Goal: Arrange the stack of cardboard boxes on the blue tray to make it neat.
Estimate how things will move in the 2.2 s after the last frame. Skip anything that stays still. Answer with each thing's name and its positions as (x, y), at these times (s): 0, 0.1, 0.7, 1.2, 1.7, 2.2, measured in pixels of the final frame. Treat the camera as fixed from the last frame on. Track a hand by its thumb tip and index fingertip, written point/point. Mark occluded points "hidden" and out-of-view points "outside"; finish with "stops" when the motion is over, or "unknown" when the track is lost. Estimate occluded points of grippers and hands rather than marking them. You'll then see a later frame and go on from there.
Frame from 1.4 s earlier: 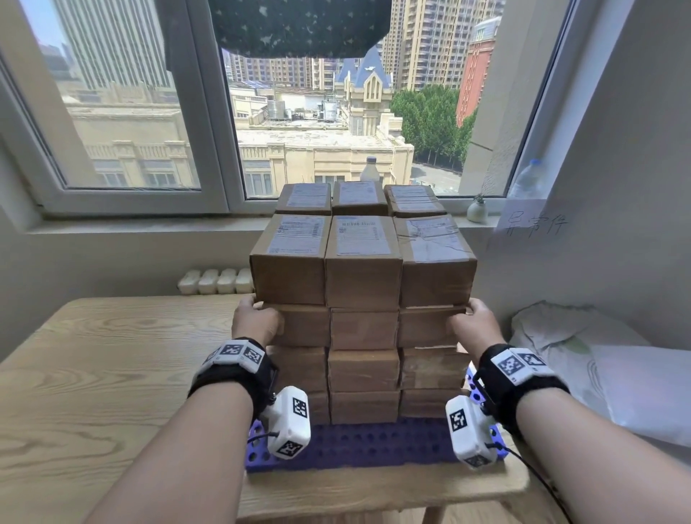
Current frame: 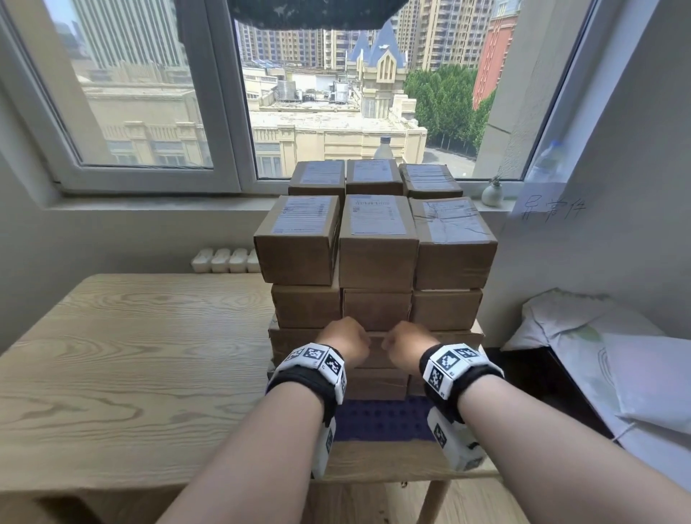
left hand: (365, 341)/(366, 344) (367, 339)/(366, 344) (322, 219)/(336, 230) (314, 240)/(317, 221) (358, 231)/(359, 203) (386, 249)/(384, 207)
right hand: (390, 342)/(387, 345) (390, 340)/(387, 345) (372, 260)/(364, 275) (354, 236)/(344, 223) (406, 219)/(407, 202) (410, 242)/(422, 223)

